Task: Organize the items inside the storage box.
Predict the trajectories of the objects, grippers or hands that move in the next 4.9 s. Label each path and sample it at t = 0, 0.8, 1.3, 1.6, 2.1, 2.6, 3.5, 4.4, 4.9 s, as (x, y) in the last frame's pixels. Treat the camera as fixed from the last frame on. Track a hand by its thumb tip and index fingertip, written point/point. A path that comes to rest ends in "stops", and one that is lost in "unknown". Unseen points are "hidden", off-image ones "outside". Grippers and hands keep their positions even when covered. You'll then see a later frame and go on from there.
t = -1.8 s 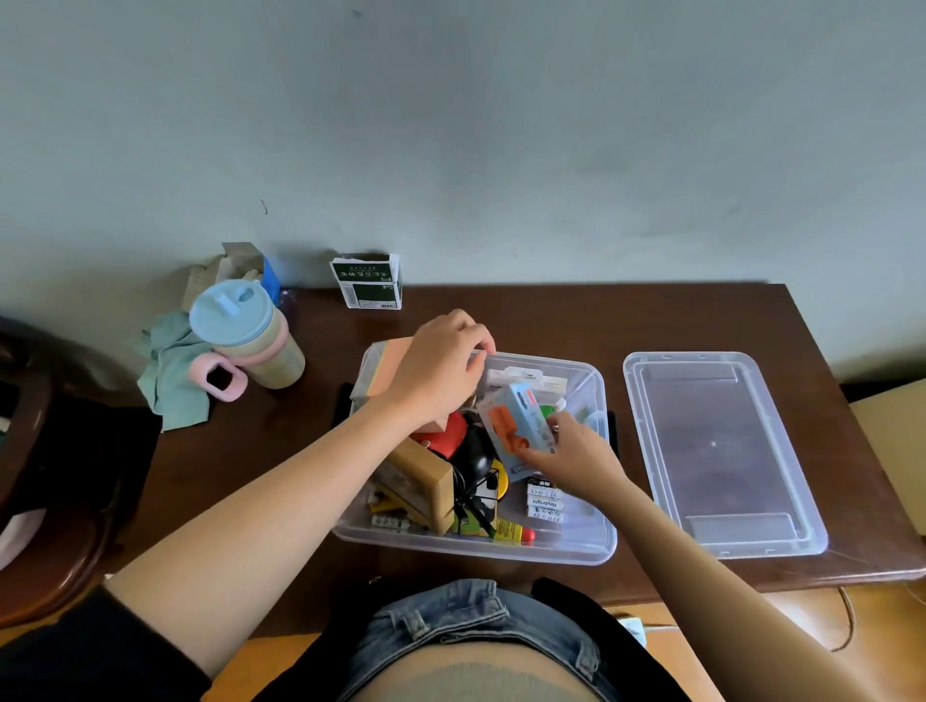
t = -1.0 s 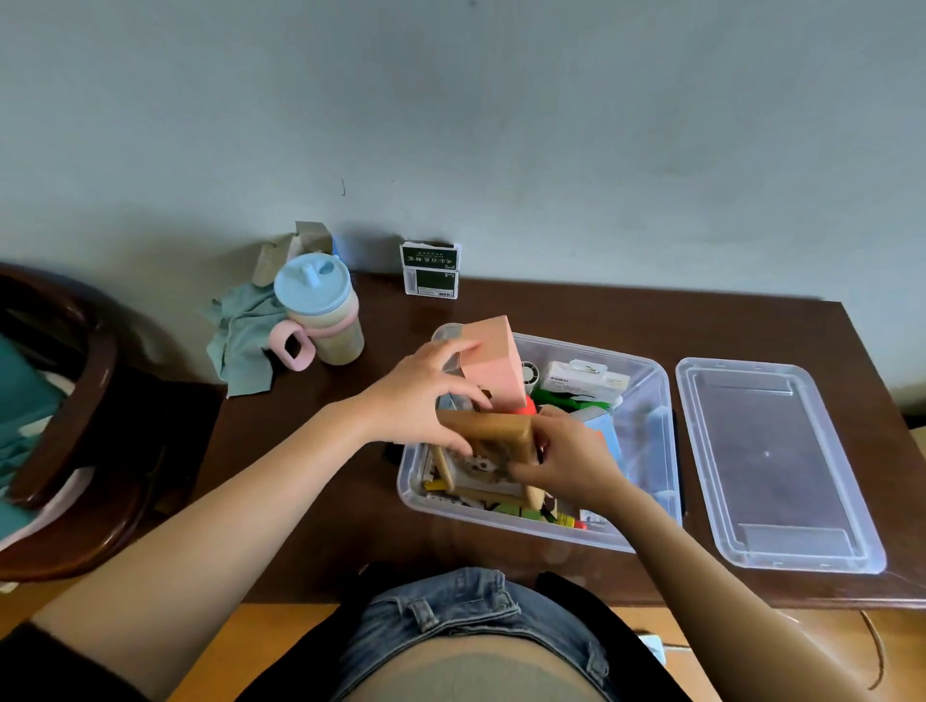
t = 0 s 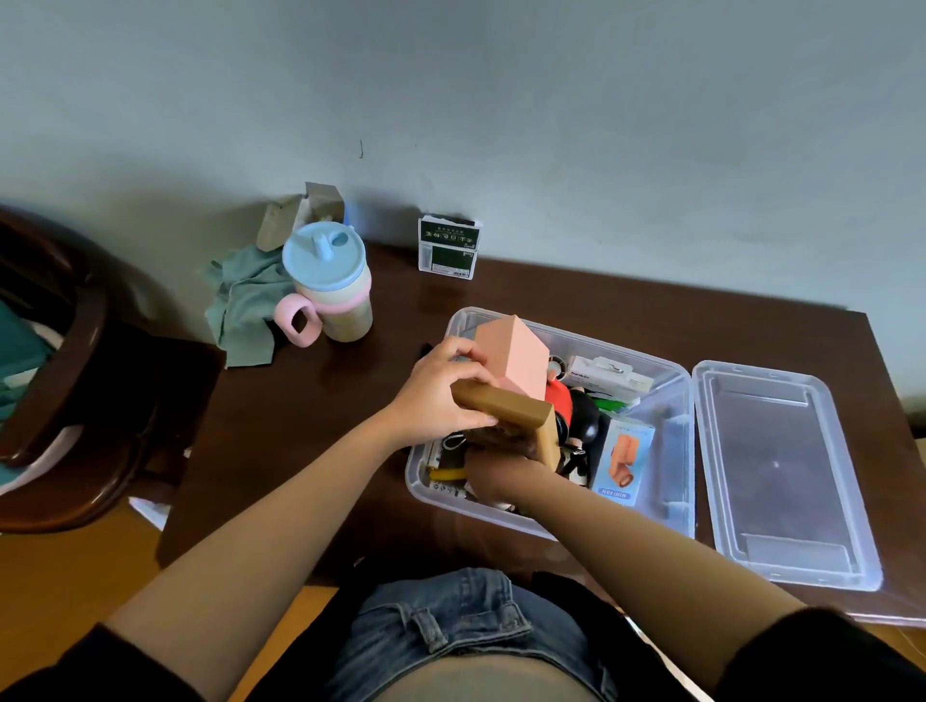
light blue earbuds box: (624, 460) (624, 460) (624, 460) (624, 460) (624, 460) (642, 459) (596, 376) stops
wooden picture frame: (509, 420) (512, 425) (540, 439) stops
green pen: (606, 404) (606, 404) (606, 404) (626, 405) hidden hidden (620, 409) stops
white battery: hidden hidden (596, 441) (662, 440) (688, 454) (697, 452) hidden hidden hidden
left hand: (495, 419)/(495, 391) (495, 421)/(486, 394) (541, 429)/(529, 376) (621, 408)/(618, 402) (625, 436)/(620, 429) (645, 458)/(623, 425) (594, 368)/(570, 345) (589, 364)/(569, 338) (591, 365)/(572, 335)
right hand: (480, 481)/(485, 482) (471, 487)/(482, 492) (582, 435)/(583, 452) (642, 408)/(647, 433) (672, 420)/(670, 446) (681, 416)/(678, 433) (625, 475)/(615, 475) (613, 526)/(596, 496) (602, 530)/(577, 515)

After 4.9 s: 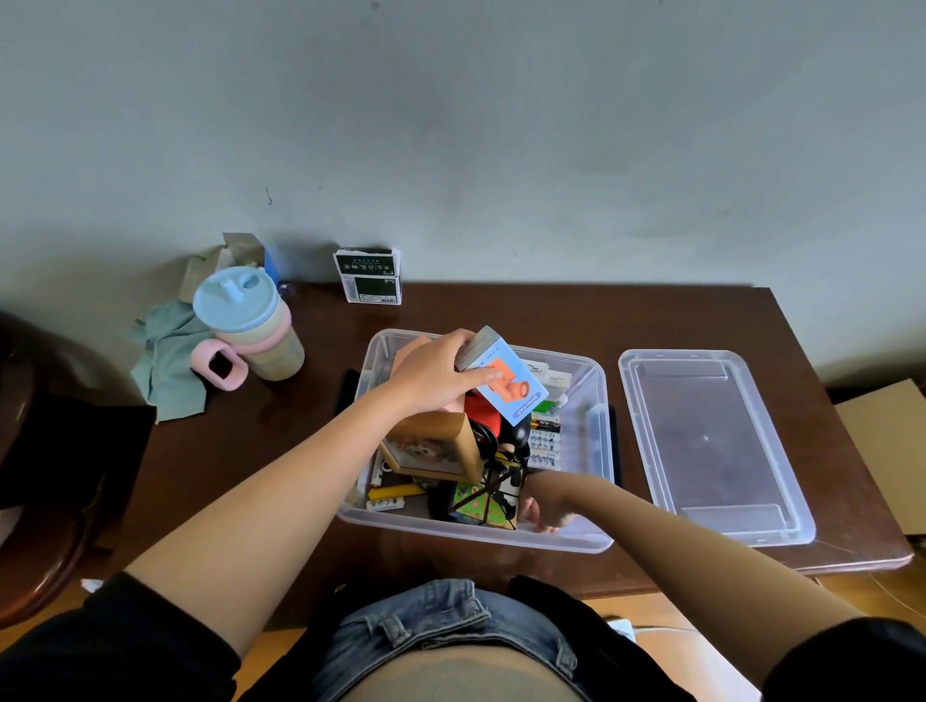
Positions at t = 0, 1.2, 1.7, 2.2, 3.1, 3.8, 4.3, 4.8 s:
light blue earbuds box: (505, 376) (500, 374) (470, 360) (461, 371) (464, 369) (465, 374) (464, 375) (448, 368)
wooden picture frame: (433, 446) (433, 446) (433, 446) (433, 446) (433, 446) (433, 446) (433, 446) (412, 489)
white battery: (385, 504) (385, 504) (385, 504) (430, 490) (522, 464) hidden hidden hidden
left hand: (500, 366)/(484, 341) (496, 355)/(482, 334) (457, 343)/(449, 322) (449, 365)/(432, 344) (451, 347)/(441, 326) (451, 350)/(442, 331) (446, 351)/(441, 331) (429, 342)/(422, 322)
right hand: (545, 525)/(523, 515) (566, 448)/(549, 442) (493, 493)/(499, 510) (375, 498)/(371, 501) (511, 451)/(517, 464) (566, 420)/(546, 418) (567, 434)/(555, 439) (463, 501)/(444, 467)

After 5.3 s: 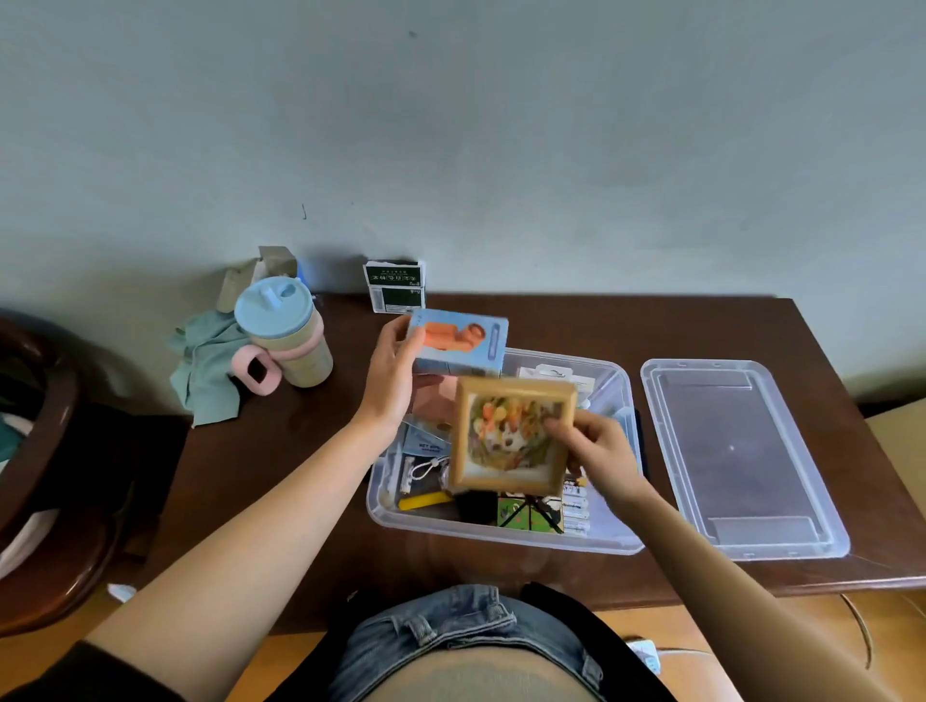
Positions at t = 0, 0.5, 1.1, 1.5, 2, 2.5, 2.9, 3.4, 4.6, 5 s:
light blue earbuds box: (457, 340) (495, 369) (493, 374) (491, 376) (490, 379) (492, 380) (491, 380) (489, 380) (489, 382) (470, 407)
wooden picture frame: (511, 436) (480, 419) (475, 425) (475, 425) (475, 425) (475, 425) (475, 425) (475, 425) (475, 425) (466, 406)
white battery: hidden hidden hidden hidden hidden hidden (438, 487) (571, 436) hidden hidden
left hand: (420, 326)/(424, 318) (474, 335)/(465, 320) (469, 336)/(471, 332) (469, 337)/(470, 339) (466, 338)/(470, 342) (466, 344)/(469, 344) (466, 341)/(472, 338) (467, 340)/(476, 340) (470, 349)/(469, 335) (443, 393)/(448, 345)
right hand: (544, 424)/(549, 447) (525, 386)/(525, 403) (414, 484)/(412, 494) (404, 484)/(402, 489) (409, 481)/(408, 481) (397, 487)/(397, 483) (440, 501)/(454, 507) (570, 426)/(573, 432) (575, 438)/(551, 424) (547, 417)/(536, 424)

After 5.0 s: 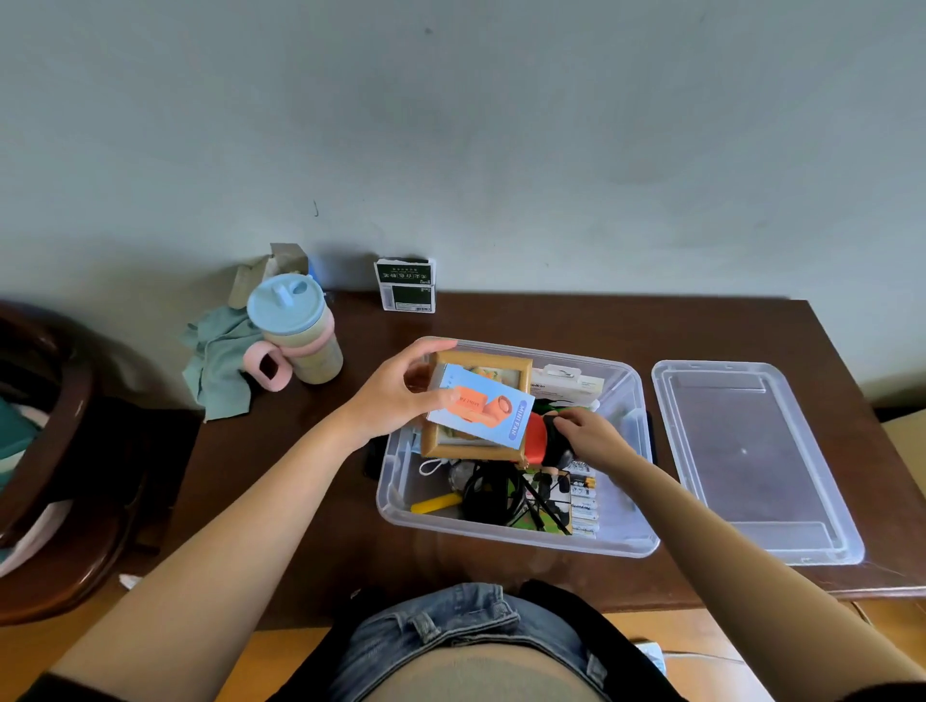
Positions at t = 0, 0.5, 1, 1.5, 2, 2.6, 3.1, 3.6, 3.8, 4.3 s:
light blue earbuds box: (480, 407) (461, 480) (440, 495) stops
pink cube box: hidden (451, 387) (451, 387) (456, 389) (453, 392) (539, 401) (556, 444) (569, 443) (583, 474) (560, 482)
wooden picture frame: (477, 405) (484, 440) (456, 447) stops
cartoon boy figurine with red shirt: (543, 440) (543, 454) (551, 496) (584, 423) stops
light blue wet wipe packets: (436, 432) (436, 432) (436, 432) (436, 432) (436, 432) (436, 432) (472, 423) (473, 417) (472, 394) (442, 356)
left hand: (455, 392)/(460, 344) (447, 487)/(474, 425) (476, 435)/(453, 452) (470, 443)/(458, 396) (465, 438)/(455, 385) (433, 361)/(459, 362) (467, 447)/(456, 386) (463, 445)/(455, 397) (459, 398)/(453, 377) (424, 364)/(405, 352)
right hand: (558, 417)/(546, 424) (543, 405)/(549, 420) (525, 430)/(548, 464) (457, 373)/(469, 408) (444, 385)/(456, 409) (544, 397)/(551, 369) (566, 440)/(547, 397) (578, 436)/(555, 392) (582, 474)/(543, 422) (515, 383)/(509, 382)

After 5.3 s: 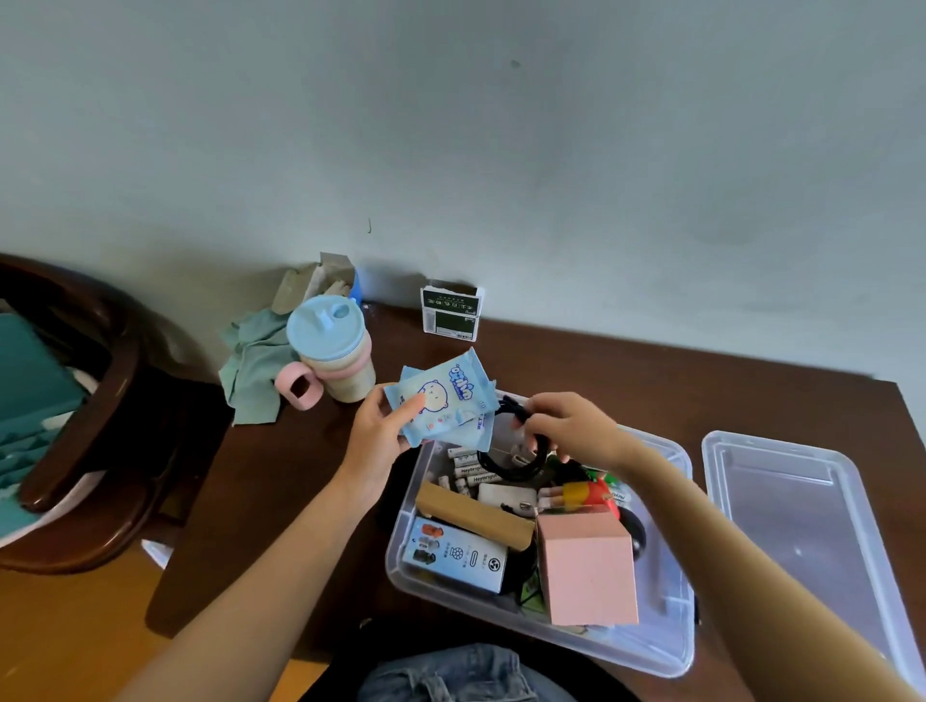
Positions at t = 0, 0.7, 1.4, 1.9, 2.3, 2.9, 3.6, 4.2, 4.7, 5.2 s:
pink cube box: (587, 567) (587, 567) (587, 567) (587, 567) (587, 567) (587, 567) (587, 567) (587, 567) (596, 564) (517, 470)
light blue wet wipe packets: (446, 401) (462, 416) (455, 409) (458, 385) (445, 388) (443, 389) (464, 394) (502, 424) stops
coiled black cable: (514, 441) (509, 572) (496, 559) stops
bunch of white batteries: (467, 465) (467, 465) (464, 459) (462, 455) (459, 456) hidden hidden (629, 482) (647, 484) (630, 484)
left hand: (422, 396)/(417, 389) (435, 401)/(437, 392) (429, 397)/(429, 387) (434, 379)/(430, 370) (424, 386)/(420, 379) (424, 389)/(419, 384) (442, 386)/(438, 375) (611, 524)/(590, 497) (617, 564)/(594, 504) (524, 439)/(525, 442)
right hand: (528, 428)/(521, 442) (502, 555)/(506, 575) (510, 448)/(522, 481) (481, 465)/(466, 447) (464, 454)/(454, 443) (436, 462)/(431, 448) (513, 440)/(498, 440) (625, 487)/(637, 510) (641, 487)/(642, 508) (617, 488)/(630, 510)

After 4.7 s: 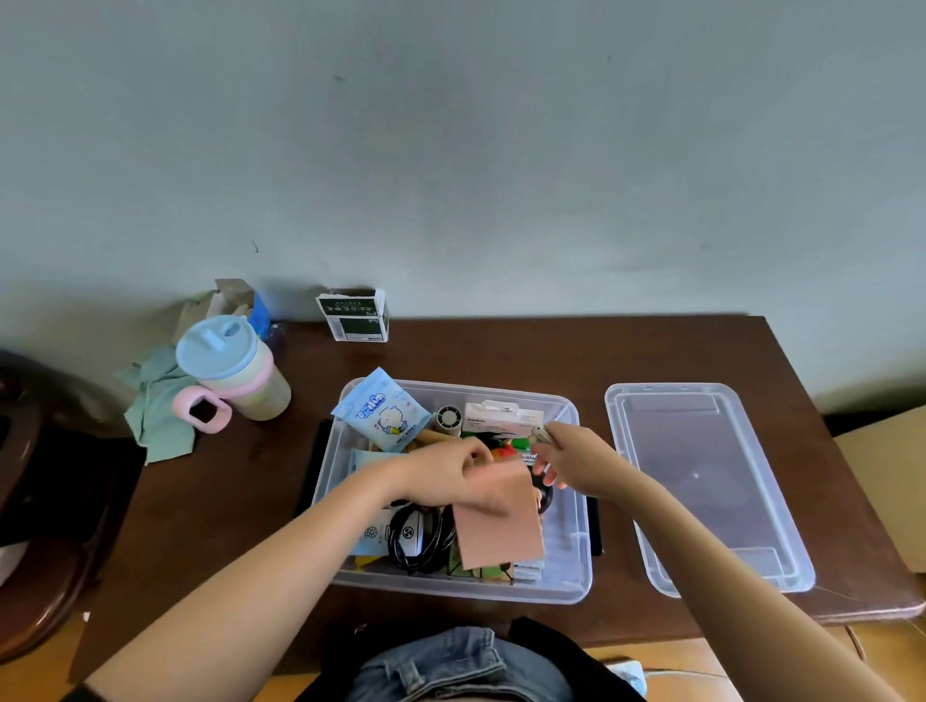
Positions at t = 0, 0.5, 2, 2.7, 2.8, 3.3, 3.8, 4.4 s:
pink cube box: (498, 515) (412, 444) (368, 439) stops
cartoon boy figurine with red shirt: (515, 463) (515, 463) (487, 421) (460, 398) stops
left hand: (510, 509)/(495, 464) (404, 411)/(416, 417) (459, 447)/(475, 400) (426, 418)/(447, 379) stops
right hand: (534, 440)/(538, 459) (514, 445)/(526, 462) (536, 459)/(539, 457) (540, 460)/(526, 459) (541, 459)/(524, 460) (543, 481)/(534, 478) (547, 495)/(532, 498) (541, 475)/(523, 471)

